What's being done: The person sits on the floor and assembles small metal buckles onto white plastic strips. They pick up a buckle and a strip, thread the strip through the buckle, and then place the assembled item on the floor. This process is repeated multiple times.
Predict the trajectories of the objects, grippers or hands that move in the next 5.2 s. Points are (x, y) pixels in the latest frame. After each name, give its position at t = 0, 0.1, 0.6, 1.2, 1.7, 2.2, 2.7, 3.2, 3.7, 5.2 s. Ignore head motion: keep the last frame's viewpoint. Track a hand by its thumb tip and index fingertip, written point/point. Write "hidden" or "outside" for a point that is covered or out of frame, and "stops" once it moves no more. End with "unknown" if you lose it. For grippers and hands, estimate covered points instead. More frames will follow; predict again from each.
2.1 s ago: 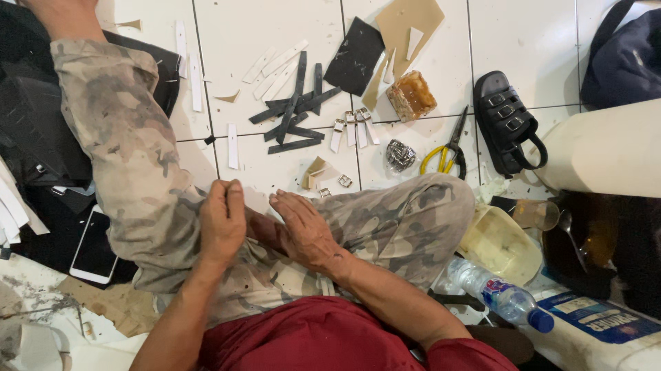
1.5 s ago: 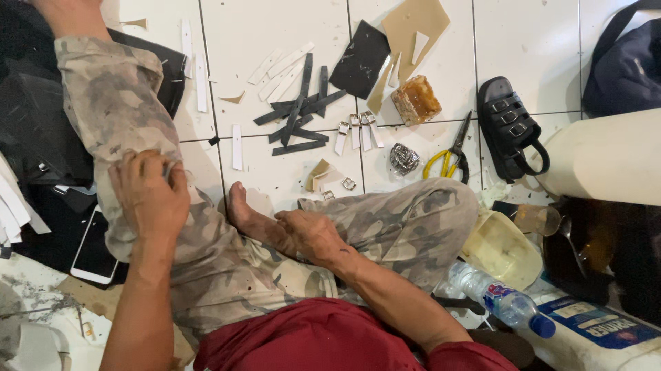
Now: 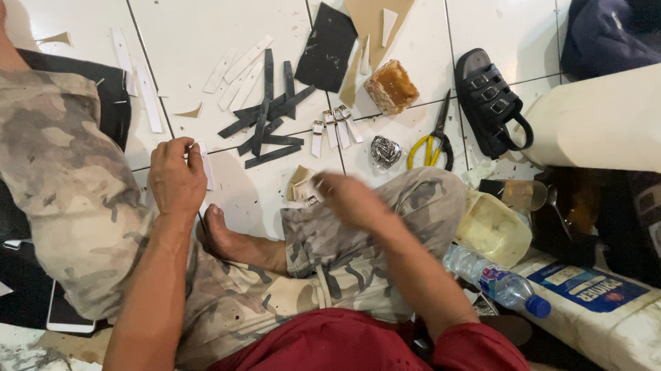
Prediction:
white plastic strip: (249, 58) (249, 58) (249, 58) (249, 58) (249, 58) (249, 58) (249, 57) (211, 26) (252, 116) (312, 143)
left hand: (194, 147)/(191, 144) (196, 148)/(192, 146) (180, 166)/(176, 164) (166, 163)/(162, 160) (182, 155)/(175, 158) (223, 92)/(213, 83) (233, 74)/(226, 76) (199, 58)/(201, 60) (246, 145)/(253, 146) (167, 153)/(160, 146)
right hand: (325, 198)/(314, 187) (351, 162)/(343, 150) (350, 136)/(359, 122) (356, 120)/(360, 119) (349, 128)/(356, 123) (354, 115)/(358, 110) (355, 109)/(357, 104) (373, 106)/(369, 105) (342, 124)/(336, 122) (307, 155)/(312, 146)

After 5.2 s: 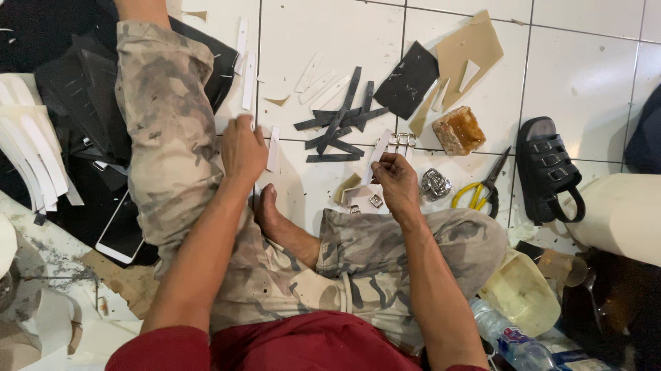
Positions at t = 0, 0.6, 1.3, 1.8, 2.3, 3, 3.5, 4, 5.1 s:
white plastic strip: (378, 155) (374, 153) (359, 168) (362, 164) (362, 165) (363, 163) (364, 163) (368, 159) (421, 160)
white plastic strip: (248, 81) (256, 90) (347, 160) (352, 161) (352, 162) (277, 152) (276, 140) (308, 78) (375, 166)
left hand: (256, 126)/(251, 119) (256, 103)/(251, 96) (342, 177)/(342, 161) (347, 179)/(345, 164) (345, 180)/(345, 164) (281, 156)/(279, 141) (273, 155)/(270, 145) (297, 105)/(299, 97) (365, 179)/(368, 169)
right hand: (373, 163)/(378, 157) (372, 161)/(376, 156) (361, 174)/(362, 166) (362, 173)/(364, 164) (361, 174)/(364, 165) (363, 172)/(365, 165) (365, 171)/(368, 165) (370, 169)/(370, 160) (423, 170)/(425, 164)

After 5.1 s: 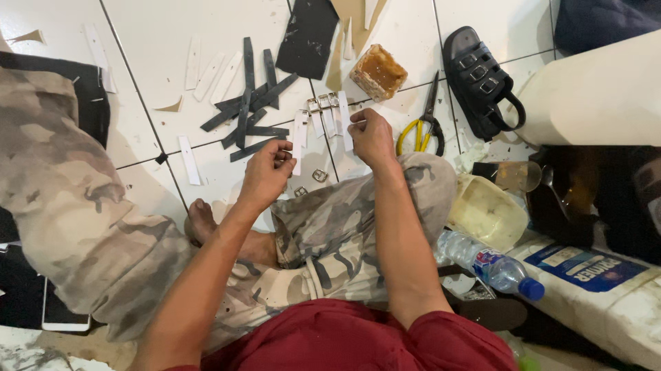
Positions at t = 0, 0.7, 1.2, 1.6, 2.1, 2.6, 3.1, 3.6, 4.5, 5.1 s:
white plastic strip: (345, 120) (342, 113) (342, 107) (348, 133) (357, 119) (344, 120) (290, 182) (282, 182) (283, 185) (277, 194)
white plastic strip: (297, 143) (294, 148) (257, 155) (250, 187) (241, 200) stops
small metal buckle: (320, 175) (320, 175) (320, 175) (320, 175) (320, 175) (300, 174) (272, 171) (276, 171) (279, 182) (252, 173)
left hand: (291, 161)/(291, 149) (289, 166)/(288, 154) (255, 174)/(251, 158) (237, 203)/(238, 196) (314, 198)/(316, 190) (325, 184)/(325, 179) (265, 168)/(266, 159) (265, 170)/(266, 156) (274, 182)/(274, 174) (244, 170)/(243, 165)
right hand: (350, 129)/(350, 123) (352, 122)/(351, 115) (347, 118)/(346, 108) (350, 139)/(352, 133) (361, 118)/(358, 116) (347, 122)/(347, 118) (303, 176)/(292, 171) (280, 179)/(279, 181) (282, 181)/(279, 184) (278, 193)/(275, 185)

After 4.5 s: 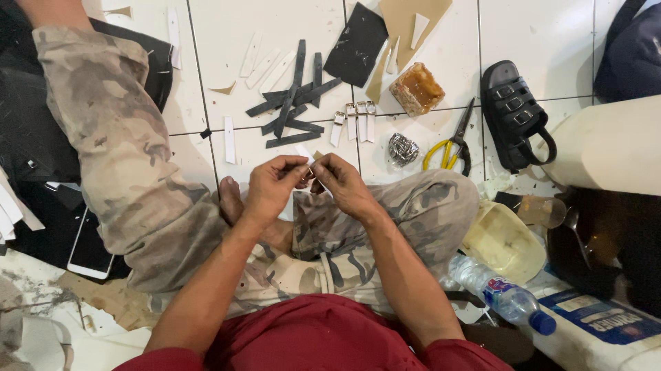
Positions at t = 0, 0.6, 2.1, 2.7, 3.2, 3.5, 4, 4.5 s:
white plastic strip: (315, 171) (307, 179) (289, 155) (301, 168) stops
small metal buckle: (309, 171) (286, 158) hidden (299, 167) (295, 168) (296, 166) (293, 161) (299, 165)
left hand: (306, 168)/(307, 161) (281, 152)/(281, 148) (305, 168)/(306, 158) (296, 159)/(292, 155) (290, 159)/(287, 153) (291, 157)/(287, 151) (286, 156)/(283, 149) (295, 160)/(293, 153)
right hand: (314, 167)/(311, 170) (308, 177)/(307, 171) (304, 175)/(306, 175) (303, 174)/(303, 175) (303, 173)/(301, 171) (305, 173)/(303, 170) (309, 169)/(302, 165) (304, 177)/(304, 169)

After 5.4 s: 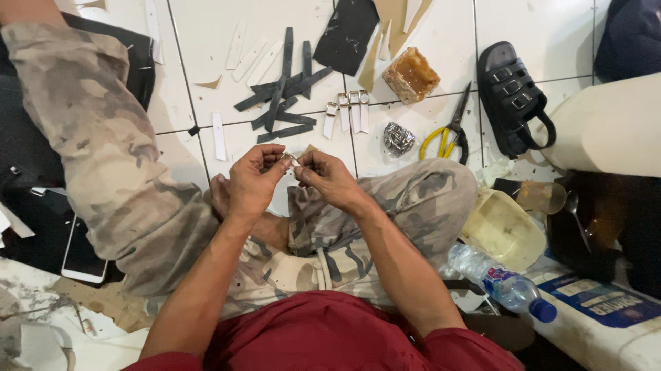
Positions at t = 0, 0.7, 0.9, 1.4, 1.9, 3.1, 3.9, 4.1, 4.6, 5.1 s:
white plastic strip: (294, 162) (294, 161) (296, 163) (290, 164) (294, 169) (299, 181) (305, 177) (294, 170) (304, 169) (302, 168)
small metal buckle: (288, 158) (290, 159) (289, 159) (287, 160) (290, 167) hidden (298, 172) (293, 170) (297, 164) (295, 164)
left hand: (287, 159)/(281, 148) (289, 157)/(286, 151) (292, 164)/(295, 155) (282, 161)/(275, 148) (288, 167)/(286, 158) (292, 175)/(309, 165) (288, 163)/(286, 156) (284, 162)/(281, 150) (277, 153)/(278, 145) (275, 151)/(276, 140)
right hand: (294, 172)/(294, 167) (299, 166)/(297, 164) (298, 166)/(295, 164) (296, 171)/(302, 174) (292, 176)/(294, 161) (303, 177)/(311, 170) (285, 184)/(289, 159) (289, 176)/(287, 161) (291, 173)/(296, 149) (295, 173)/(294, 154)

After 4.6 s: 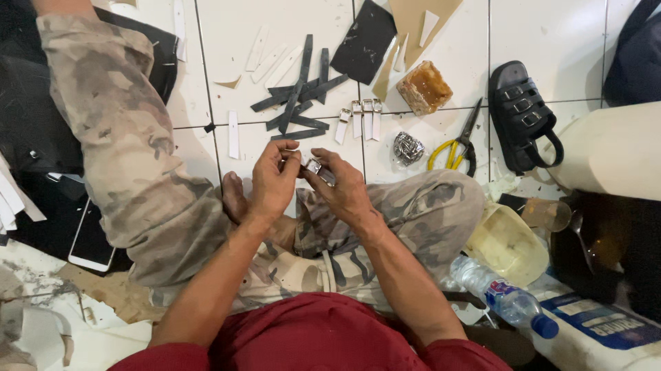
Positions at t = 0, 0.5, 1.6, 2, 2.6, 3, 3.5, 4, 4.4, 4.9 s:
white plastic strip: (318, 171) (316, 170) (327, 180) (326, 190) (334, 194) (321, 180) (322, 178) (329, 174) stops
small metal buckle: (312, 166) (310, 166) (306, 172) (311, 179) (315, 180) (307, 169) (310, 171) hidden hidden hidden
left hand: (293, 154)/(295, 146) (292, 152)/(293, 142) (300, 164)/(305, 157) (308, 169)/(314, 166) (319, 188)/(319, 172) (308, 175)/(305, 162) (311, 173)/(307, 164) (319, 186)/(326, 183) (325, 195)/(333, 191) (317, 187)/(323, 184)
right hand: (306, 174)/(313, 151) (309, 175)/(309, 156) (336, 153)/(320, 149) (309, 179)/(309, 172) (320, 180)/(323, 178) (328, 186)/(331, 176) (327, 185)/(333, 174) (328, 182)/(334, 169) (330, 181)/(337, 169) (326, 184)/(329, 170)

